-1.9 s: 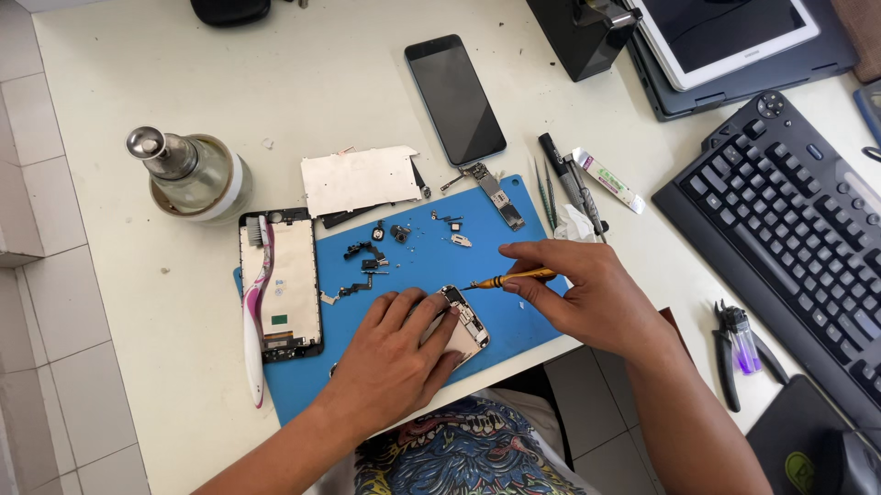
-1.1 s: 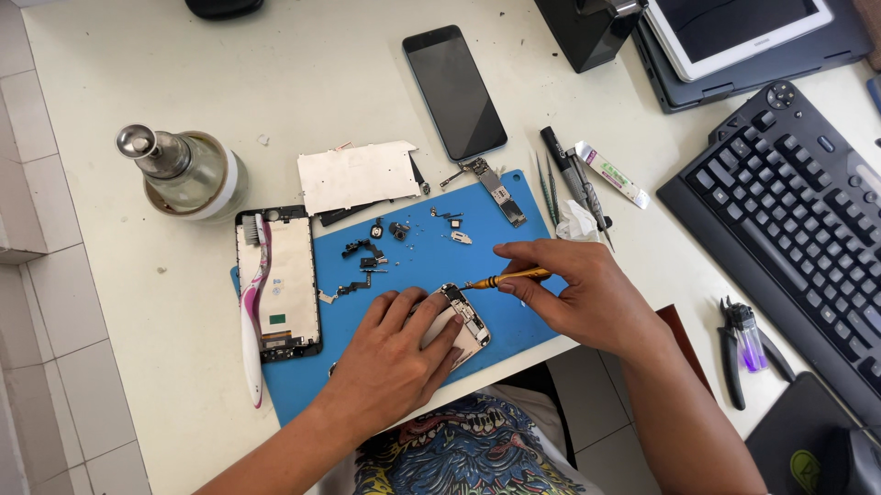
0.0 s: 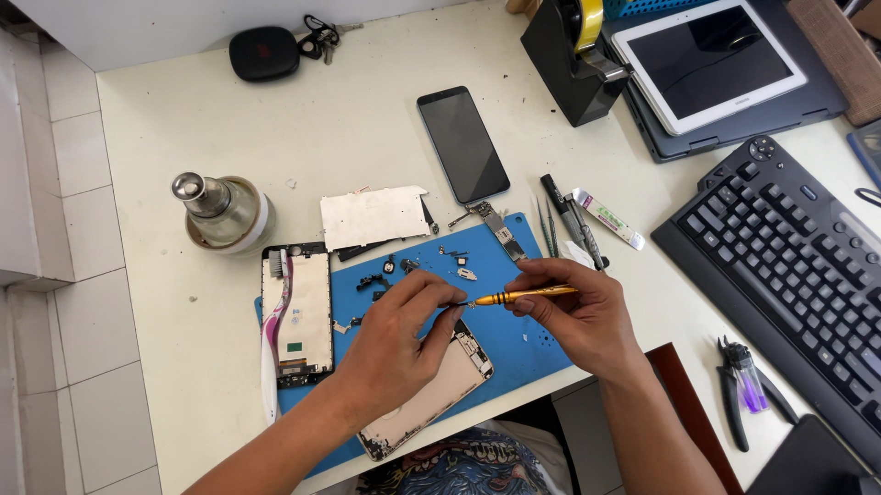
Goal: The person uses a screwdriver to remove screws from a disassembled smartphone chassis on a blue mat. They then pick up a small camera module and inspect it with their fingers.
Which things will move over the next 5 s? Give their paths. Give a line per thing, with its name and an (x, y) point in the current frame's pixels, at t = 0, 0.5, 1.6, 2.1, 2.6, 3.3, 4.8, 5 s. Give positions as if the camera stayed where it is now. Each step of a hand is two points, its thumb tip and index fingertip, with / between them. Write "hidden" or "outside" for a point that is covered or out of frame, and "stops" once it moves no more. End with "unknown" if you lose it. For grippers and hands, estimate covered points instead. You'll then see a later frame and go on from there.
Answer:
left hand: (458, 311)/(465, 297) (470, 308)/(468, 305) (442, 277)/(448, 291) (438, 276)/(448, 284) (439, 274)/(448, 286) (446, 280)/(452, 292) stops

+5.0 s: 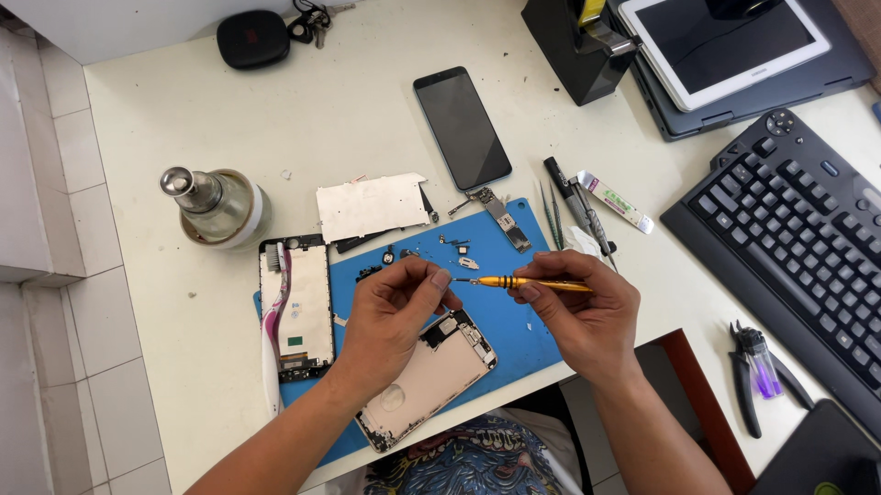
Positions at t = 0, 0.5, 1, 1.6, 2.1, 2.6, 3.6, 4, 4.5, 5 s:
orange precision screwdriver: (527, 283) (527, 285) (527, 287) (556, 299) (536, 326) (530, 329) (517, 323) (516, 323) (518, 320) (532, 315)
left hand: (445, 275)/(452, 288) (445, 280)/(450, 291) (444, 283)/(452, 295) (482, 375)/(472, 356) (483, 388)/(481, 351) stops
right hand: (524, 286)/(536, 261) (523, 289)/(536, 259) (526, 291)/(538, 261) (552, 308)/(559, 268) (534, 337)/(525, 299) (525, 343)/(511, 302) (507, 334)/(490, 294) (509, 334)/(493, 294) (513, 329)/(503, 291) (533, 313)/(523, 287)

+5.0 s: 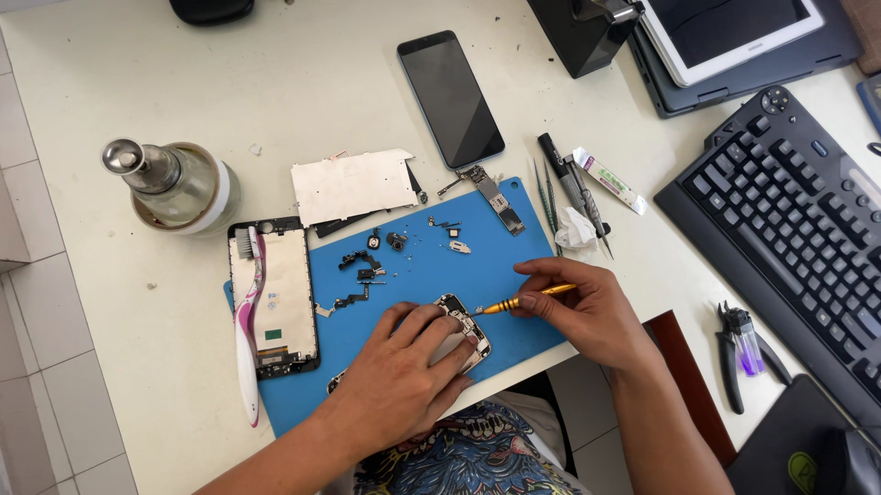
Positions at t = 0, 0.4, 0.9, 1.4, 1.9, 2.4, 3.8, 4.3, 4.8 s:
orange precision screwdriver: (523, 300) (523, 300) (523, 301) (525, 304) (483, 316) hidden hidden hidden hidden
right hand: (525, 298)/(514, 271) (525, 299)/(514, 272) (524, 299)/(513, 269) (519, 305)/(512, 273) (490, 325)/(472, 300) (484, 323)/(468, 316) (483, 320)/(443, 306) (489, 317)/(439, 297) (470, 315)/(442, 287)

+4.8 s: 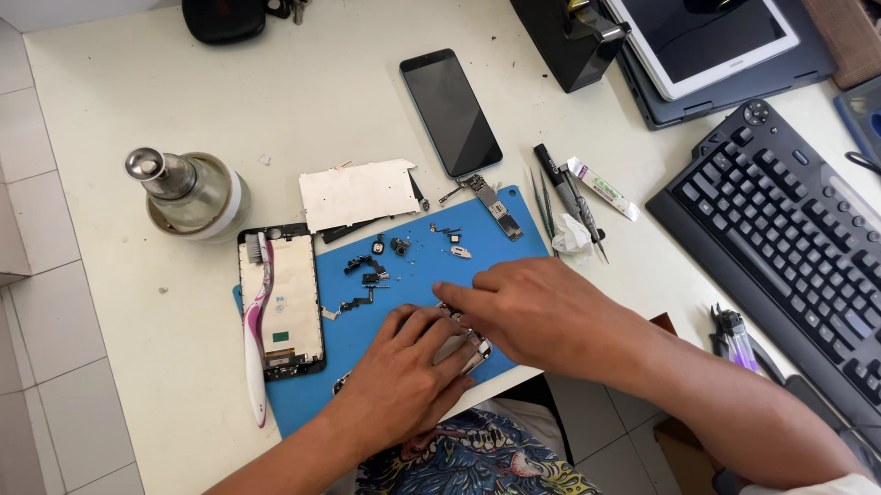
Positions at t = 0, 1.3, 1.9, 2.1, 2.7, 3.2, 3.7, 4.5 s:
rose-gold phone chassis: (416, 357) (416, 358) (416, 376) stops
left hand: (472, 378)/(474, 342) (472, 378)/(475, 341) (464, 357)/(458, 337) (457, 316)/(461, 296) (472, 291)/(482, 290) (478, 290)/(481, 293) (456, 268)/(463, 284) (441, 257)/(448, 275)
right hand: (469, 317)/(442, 291) (491, 324)/(434, 302) (526, 291)/(513, 240) (527, 288)/(524, 231) (526, 287)/(533, 219) (523, 285)/(535, 220) (525, 283)/(541, 224) (530, 275)/(548, 229)

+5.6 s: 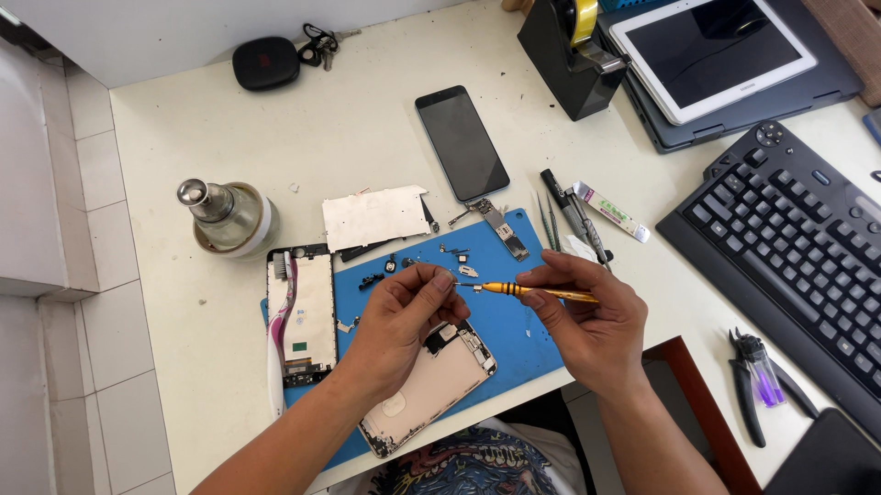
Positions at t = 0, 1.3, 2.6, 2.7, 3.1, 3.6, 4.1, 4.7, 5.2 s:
orange precision screwdriver: (529, 292) (524, 293) (536, 313) (536, 312) (534, 327) (521, 336) (519, 334) (494, 343) hidden
rose-gold phone chassis: (423, 386) (423, 386) (425, 374) (425, 373) (424, 372) (423, 372) (423, 373) (424, 371) (420, 359)
left hand: (445, 276)/(454, 290) (440, 272)/(454, 286) (482, 409)/(481, 360) (484, 411)/(480, 360) (484, 411)/(482, 360) (483, 407)/(479, 361) (482, 407)/(480, 360) (476, 395)/(480, 360) (471, 388)/(481, 351)
right hand: (529, 294)/(545, 254) (524, 300)/(535, 271) (537, 320)/(538, 277) (535, 321)/(536, 278) (534, 332)/(527, 293) (519, 344)/(500, 306) (518, 344)/(498, 304) (503, 349)/(471, 322) (486, 343)/(465, 325)

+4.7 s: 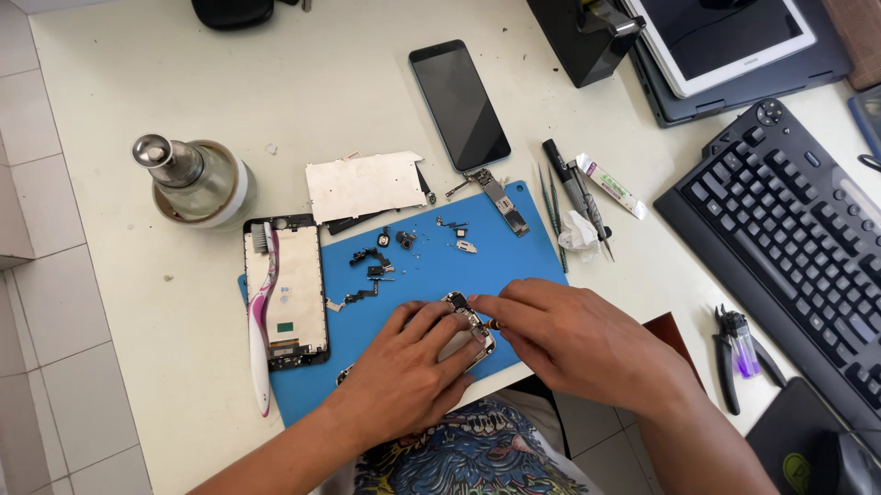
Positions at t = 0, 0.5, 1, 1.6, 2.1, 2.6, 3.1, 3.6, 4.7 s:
rose-gold phone chassis: (418, 352) (412, 338) (415, 325) stops
left hand: (473, 376)/(478, 341) (466, 368)/(478, 331) (471, 352)/(481, 317) (471, 353)/(483, 322) (472, 350)/(482, 323) (473, 351)/(483, 323) (472, 351)/(480, 325) (474, 350)/(480, 323) (473, 349)/(479, 317)
right hand: (506, 331)/(471, 302) (487, 325)/(464, 306) (496, 310)/(462, 286) (496, 312)/(482, 299) (501, 311)/(463, 293) (499, 310)/(451, 287) (498, 307)/(462, 284) (492, 304)/(445, 279) (500, 302)/(460, 277)

